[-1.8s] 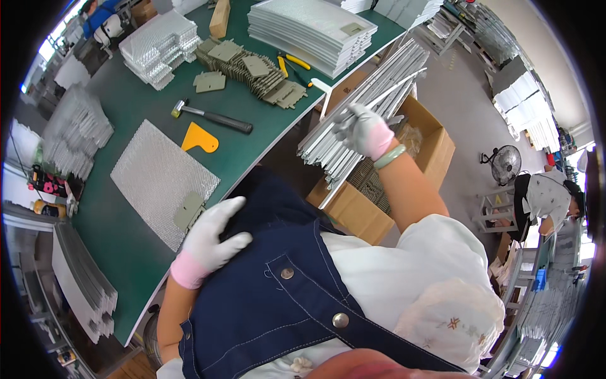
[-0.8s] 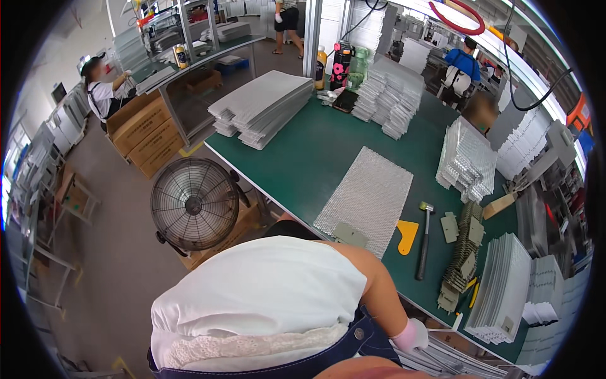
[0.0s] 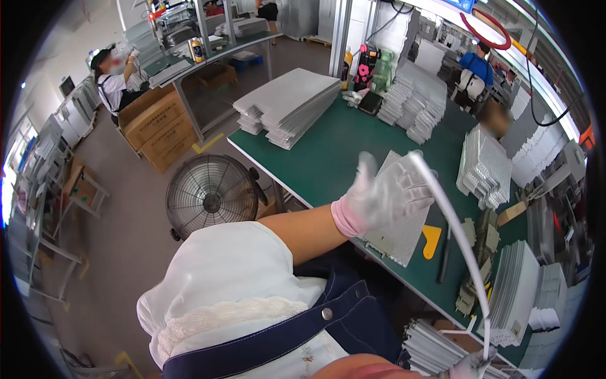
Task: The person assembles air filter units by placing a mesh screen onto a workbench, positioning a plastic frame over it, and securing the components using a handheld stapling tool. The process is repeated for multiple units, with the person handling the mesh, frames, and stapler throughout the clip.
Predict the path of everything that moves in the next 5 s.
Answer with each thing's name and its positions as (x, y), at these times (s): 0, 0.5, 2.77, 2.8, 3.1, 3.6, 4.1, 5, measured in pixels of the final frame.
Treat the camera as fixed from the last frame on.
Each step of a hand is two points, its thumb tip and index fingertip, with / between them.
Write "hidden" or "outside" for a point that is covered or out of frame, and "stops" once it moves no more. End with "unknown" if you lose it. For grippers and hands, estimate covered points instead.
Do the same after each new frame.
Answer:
metal mesh sheet with olive tab: (398, 226) (398, 226) (366, 218) (365, 221) (362, 225) (363, 226) (364, 229) (362, 232)
silver frame strip: (469, 256) (357, 251) (338, 270) (335, 270) (339, 272) (338, 265) (341, 266) (340, 271)
left hand: (388, 166)/(433, 167) (359, 221)/(366, 208) (324, 232)/(329, 231) (323, 234)/(328, 234) (326, 231)/(329, 232) (325, 239)/(332, 230) (327, 243)/(333, 237) (331, 232)/(337, 234)
right hand: (483, 352)/(486, 356) (461, 334)/(476, 323) (383, 270)/(382, 266) (384, 272)/(383, 267) (386, 265)/(381, 262) (378, 265)/(375, 260) stops

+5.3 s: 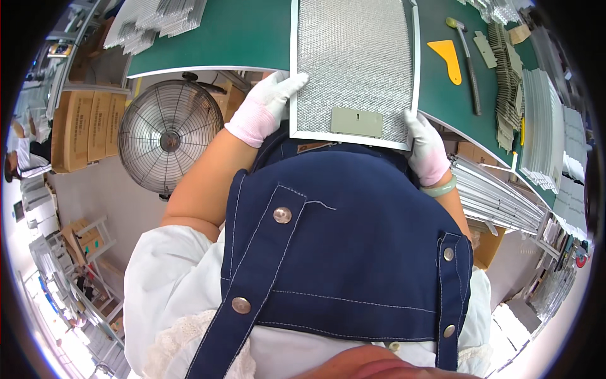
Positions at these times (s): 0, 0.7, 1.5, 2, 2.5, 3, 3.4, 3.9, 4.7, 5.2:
metal mesh sheet with olive tab: (355, 63) (378, 39) (400, 14) (405, 3) outside outside (382, 3) (419, 103) (390, 119) (384, 115)
silver frame strip: (350, 139) (349, 149) (349, 161) (276, 86) (266, 81) (335, 169) (341, 171) (493, 196) (478, 203) (474, 202)
left hand: (305, 80)/(310, 80) (312, 48)/(313, 43) outside outside unknown
right hand: (410, 108)/(394, 108) (429, 95)/(419, 81) (447, 121)/(444, 87) (447, 129)/(445, 88) (447, 137)/(445, 95) (447, 142)/(444, 99) (447, 138)/(447, 99) (493, 120)/(478, 95) (448, 75)/(465, 86) (448, 72)/(457, 84)

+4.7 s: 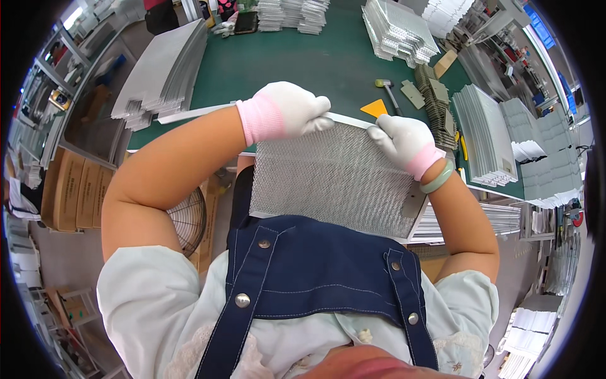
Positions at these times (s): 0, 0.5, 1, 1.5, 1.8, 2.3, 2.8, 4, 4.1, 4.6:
metal mesh sheet with olive tab: (333, 175) (327, 173) (339, 76) (371, 85) (372, 207) (385, 91) (348, 53) (345, 54) (343, 55) (346, 51)
silver frame strip: (419, 214) (413, 214) (376, 178) (315, 142) (309, 139) (316, 140) (312, 129) (327, 111) (325, 112) (309, 121)
left hand: (328, 121)/(313, 111) (308, 118)/(302, 95) (290, 79)/(298, 71) (316, 86)/(311, 89) (309, 195)/(311, 178) (314, 88)/(315, 74) (316, 11)/(315, 7) (312, 12)/(308, 8) (312, 16)/(308, 12) outside
right hand: (369, 130)/(386, 133) (370, 127)/(382, 134) (420, 94)/(416, 101) (363, 144)/(360, 131) (363, 149)/(352, 141) (355, 146)/(356, 134) (414, 51)/(409, 42) (406, 39)/(409, 13) (394, 27)/(400, 3) (397, 20)/(392, 3)

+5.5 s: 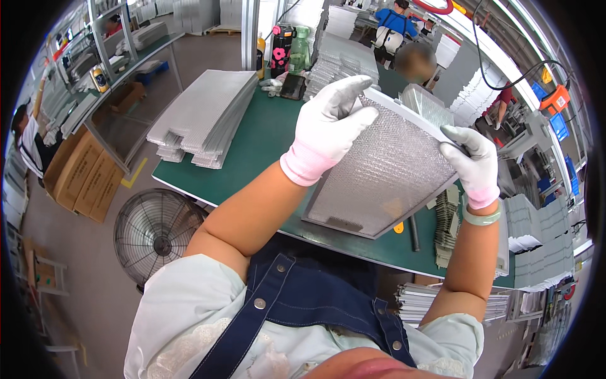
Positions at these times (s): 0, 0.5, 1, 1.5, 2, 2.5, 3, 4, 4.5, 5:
metal mesh sheet with olive tab: (381, 171) (381, 174) (372, 179) (373, 187) (371, 176) (375, 178) (365, 144) (383, 169) (380, 167) (383, 162)
silver frame strip: (338, 229) (339, 230) (346, 233) (346, 236) (344, 234) (348, 235) (373, 119) (390, 149) (388, 149) (384, 140)
small hammer with black handle: (414, 230) (414, 230) (414, 230) (414, 230) (414, 230) (414, 230) (412, 221) (453, 227) (448, 223) (429, 203)
left hand: (375, 118)/(364, 76) (369, 124)/(366, 88) (366, 125)/(357, 93) (372, 144)/(364, 113) (373, 125)/(358, 96) (348, 140)/(335, 104) (423, 205)/(428, 180) (407, 234)/(412, 210) (407, 231)/(416, 209) (406, 232)/(407, 213)
right hand: (443, 149)/(442, 129) (443, 155)/(444, 136) (401, 136)/(411, 113) (398, 144)/(409, 124) (392, 128)/(405, 108) (392, 130)/(400, 110) (417, 221)/(421, 209) (456, 228)/(455, 217) (463, 222)/(456, 205) (424, 215)/(427, 204)

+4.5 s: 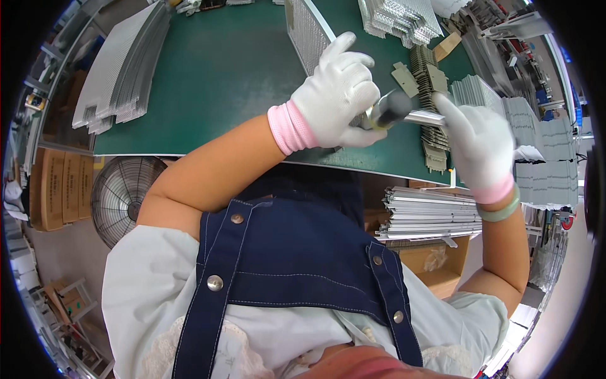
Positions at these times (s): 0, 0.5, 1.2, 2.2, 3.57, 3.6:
metal mesh sheet with olive tab: (312, 45) (316, 39) (331, 38) (335, 51) (328, 48) (328, 49)
silver frame strip: (319, 19) (311, 9) (333, 3) (343, 7) (337, 9) (337, 11)
small hammer with black handle: (434, 118) (407, 91) (396, 140) stops
gray power fastening tool: (518, 27) (518, 27) outside (452, 46) (446, 45) (445, 46)
left hand: (374, 130)/(380, 98) (373, 131)/(368, 104) (390, 131)/(403, 103) (405, 131)/(416, 99) (407, 123)/(416, 100) (407, 123)/(416, 99)
right hand: (459, 119)/(446, 91) (403, 106)/(406, 93) unknown

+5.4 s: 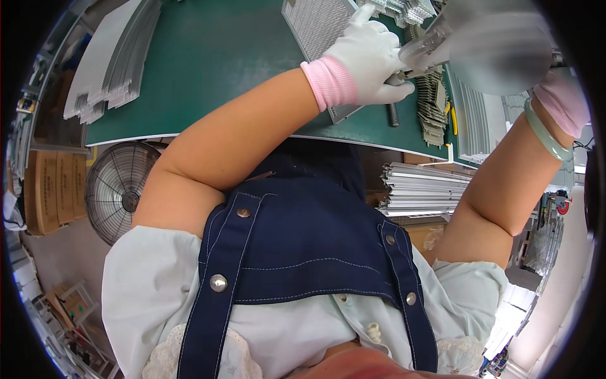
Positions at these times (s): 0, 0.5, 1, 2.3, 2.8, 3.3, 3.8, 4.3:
metal mesh sheet with olive tab: (324, 28) (327, 37) (328, 33) (331, 21) (280, 84) (290, 104) (318, 123) (371, 164)
silver frame strip: (298, 40) (302, 48) (300, 44) outside (273, 29) (288, 19) (385, 167) (382, 175)
gray power fastening tool: hidden hidden (474, 29) (499, 34) (476, 55) (461, 68) (426, 64) (415, 65)
left hand: (409, 86)/(394, 72) (412, 90)/(389, 72) (413, 87)/(393, 71) (401, 83)/(404, 59) (346, 145)/(346, 127) (274, 28)/(253, 17) (325, 165)/(333, 152) (329, 168)/(342, 160)

